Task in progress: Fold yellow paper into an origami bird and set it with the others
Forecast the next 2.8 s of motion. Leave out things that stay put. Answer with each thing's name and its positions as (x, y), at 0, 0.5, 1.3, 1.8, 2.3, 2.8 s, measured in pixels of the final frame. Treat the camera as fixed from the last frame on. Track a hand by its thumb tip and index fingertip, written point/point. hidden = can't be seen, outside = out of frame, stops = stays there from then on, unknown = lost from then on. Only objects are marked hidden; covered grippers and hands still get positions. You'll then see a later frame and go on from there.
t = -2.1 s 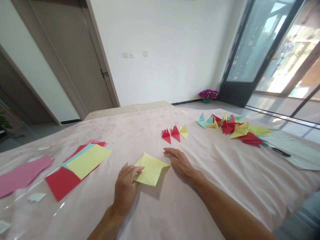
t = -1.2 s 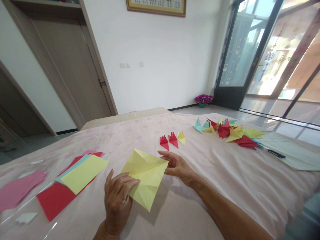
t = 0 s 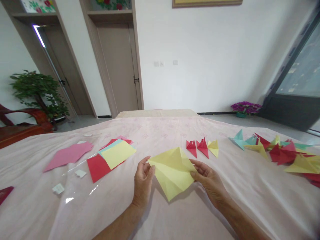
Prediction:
creased yellow paper square: (171, 172) (170, 176) (182, 196) (174, 221) (178, 222) (177, 223)
left hand: (153, 165)/(150, 158) (162, 170)/(159, 162) (152, 164)/(152, 158) (178, 187)/(177, 186) (179, 178)/(180, 184) (179, 178)/(176, 186)
right hand: (191, 172)/(189, 161) (187, 175)/(186, 164) (196, 172)/(189, 166) (181, 186)/(179, 179) (181, 182)/(176, 179) (180, 181)/(176, 181)

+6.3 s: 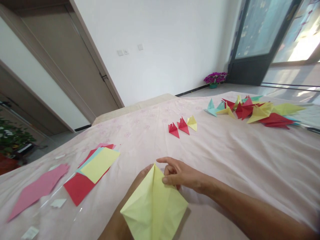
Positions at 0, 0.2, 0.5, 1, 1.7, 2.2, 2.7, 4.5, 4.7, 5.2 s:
creased yellow paper square: (154, 207) (157, 198) (160, 188) (152, 170) (135, 158) (112, 180) (97, 192) hidden (112, 191) (113, 189)
right hand: (162, 180)/(158, 162) (166, 175)/(161, 159) (170, 168)/(166, 153) (170, 169)/(167, 150) (169, 155)/(169, 147) (170, 154)/(168, 150) (170, 155)/(169, 151) (166, 157)/(166, 161) stops

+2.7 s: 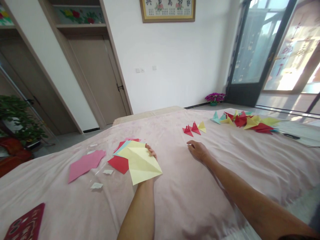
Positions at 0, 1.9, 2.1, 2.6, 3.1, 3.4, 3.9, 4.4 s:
creased yellow paper square: (142, 164) hidden (151, 165) (151, 164) (153, 163) (153, 163) (155, 165) (166, 162)
right hand: (190, 146)/(188, 144) (188, 146)/(187, 150) (189, 146)/(187, 151) (189, 146)/(187, 151) (189, 147)/(187, 152) (188, 148)/(186, 153) (184, 155)/(178, 150) (181, 158)/(176, 159)

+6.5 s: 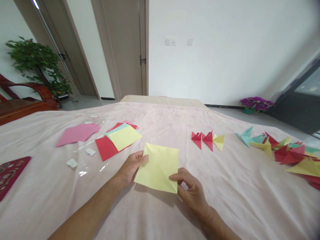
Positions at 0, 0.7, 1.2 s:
left hand: (150, 157)/(154, 154) (147, 157)/(152, 157) (150, 159)/(154, 161)
right hand: (176, 183)/(171, 181) (180, 184)/(169, 177) (172, 181)/(160, 174)

